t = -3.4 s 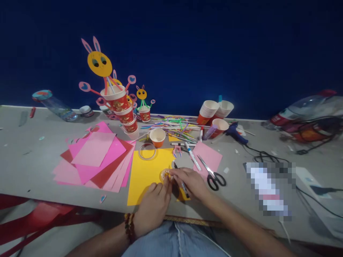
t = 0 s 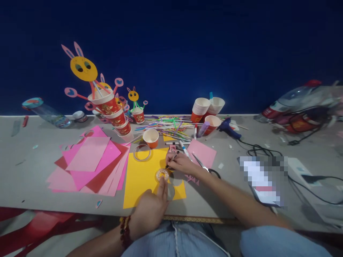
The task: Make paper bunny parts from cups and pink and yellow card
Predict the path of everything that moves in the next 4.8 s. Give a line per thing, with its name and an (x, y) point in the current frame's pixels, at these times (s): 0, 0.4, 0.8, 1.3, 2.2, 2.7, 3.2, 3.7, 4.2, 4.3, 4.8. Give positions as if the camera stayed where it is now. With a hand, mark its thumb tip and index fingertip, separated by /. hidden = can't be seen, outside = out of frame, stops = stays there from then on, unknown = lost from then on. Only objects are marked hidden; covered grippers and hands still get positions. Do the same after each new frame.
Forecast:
black pen: (173, 160) (183, 160) (183, 186) (189, 180) (225, 147) (231, 149) (217, 141) (215, 138) (204, 151) (209, 152) (203, 157)
small white tape roll: (162, 176) (163, 175) (165, 173) (173, 169) (218, 143) stops
left hand: (172, 201)/(174, 183) (168, 196)/(174, 182) (170, 183)/(176, 179) (172, 173)/(178, 173) (171, 175)/(176, 173) (164, 178)/(168, 176) (165, 181)/(170, 180) (164, 180)/(169, 180) (188, 151)/(189, 151) (188, 151)/(191, 150) (188, 157)/(189, 157)
right hand: (178, 164)/(178, 166) (187, 162)/(183, 164) (188, 188)/(180, 182) (190, 180)/(184, 169) (229, 147)/(228, 143) (240, 148)/(234, 142) (228, 142)/(225, 141) (224, 141)/(221, 139) (208, 150)/(205, 151) (211, 151)/(210, 153) (208, 156)/(207, 159)

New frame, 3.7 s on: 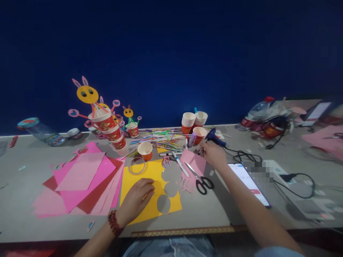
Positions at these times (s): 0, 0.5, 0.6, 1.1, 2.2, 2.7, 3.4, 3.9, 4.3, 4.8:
yellow card sheet: (152, 196) (152, 196) (152, 196) (152, 196) (152, 196) (152, 196) (144, 192) stops
black pen: (203, 148) (194, 159) (198, 161) (194, 165) (169, 155) (171, 153) stops
orange-red paper cup: (145, 151) (145, 151) (145, 151) (145, 151) (145, 151) (145, 151) (145, 151) (148, 146) (155, 147) (150, 148)
left hand: (159, 192)/(163, 192) (180, 161)/(181, 162) (181, 161)/(183, 161) (180, 167)/(181, 167) (177, 160)/(180, 156) (177, 153)/(179, 148) (150, 157)/(145, 146) (153, 154)/(150, 141) (160, 152)/(162, 149) (155, 153)/(158, 150)
right hand: (211, 150)/(209, 148) (198, 159)/(195, 159) (200, 159)/(199, 161) (197, 164)/(196, 166) (193, 161)/(193, 162) (196, 167)/(196, 168) (161, 227)/(159, 215) (163, 219)/(164, 218) stops

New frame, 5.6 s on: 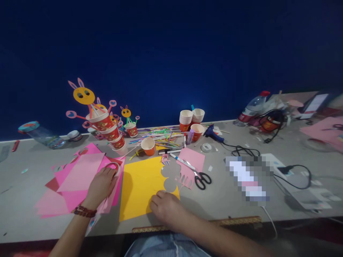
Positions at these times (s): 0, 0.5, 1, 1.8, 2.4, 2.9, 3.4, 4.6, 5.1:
yellow card sheet: (144, 186) (144, 186) (139, 193) (141, 179) (145, 164) hidden hidden (151, 170) (151, 172)
black-handled scissors: (199, 177) (199, 177) (199, 177) (201, 178) (207, 179) (187, 175) (189, 171) (192, 166) (192, 167)
left hand: (124, 175)/(124, 174) (126, 175)/(127, 170) (117, 186)/(136, 190) (141, 196)/(143, 191) (147, 175)/(148, 170) unknown
right hand: (162, 209)/(163, 209) (159, 212)/(160, 212) (172, 216)/(169, 217) (213, 183)/(213, 181) (215, 188)/(216, 189) (195, 190)/(195, 193) (196, 181)/(195, 190) (198, 179)/(200, 182) (198, 180)/(200, 183)

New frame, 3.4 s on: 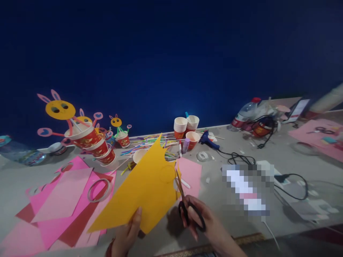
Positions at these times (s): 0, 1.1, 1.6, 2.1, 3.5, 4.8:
black-handled scissors: (185, 202) (188, 195) stops
right hand: (193, 206)/(193, 213) (195, 203)/(197, 204) (196, 204)/(198, 204) (194, 205)/(197, 207) (193, 203)/(198, 207) (193, 204)/(202, 208)

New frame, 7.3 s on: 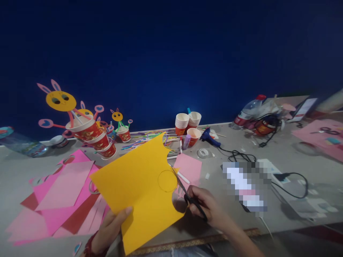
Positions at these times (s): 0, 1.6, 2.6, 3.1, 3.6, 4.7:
yellow card sheet: (140, 190) (138, 189) (149, 168) (150, 168) (148, 170) hidden
black-handled scissors: (188, 195) (189, 197) (192, 194) (186, 197) (183, 198) (181, 200)
left hand: (138, 206)/(143, 197) (133, 200)/(139, 196) (114, 200)/(145, 185) (161, 193)/(167, 197) (157, 194)/(163, 201) unknown
right hand: (195, 205)/(204, 205) (198, 208)/(207, 206) (198, 201)/(204, 203) (195, 208)/(196, 210) (193, 206)/(193, 208) (188, 206)/(195, 210)

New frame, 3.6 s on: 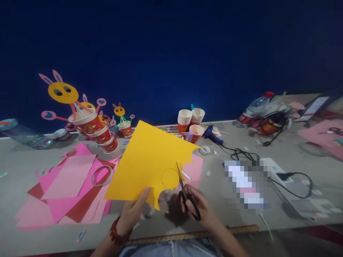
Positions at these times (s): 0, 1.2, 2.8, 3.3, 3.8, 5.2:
yellow card sheet: (150, 164) hidden (150, 161) (152, 161) (153, 160) (165, 159)
right hand: (194, 201)/(194, 203) (189, 201)/(196, 205) (188, 203)/(200, 205) (192, 204)/(202, 206) (193, 208)/(202, 208) (193, 207)/(194, 210)

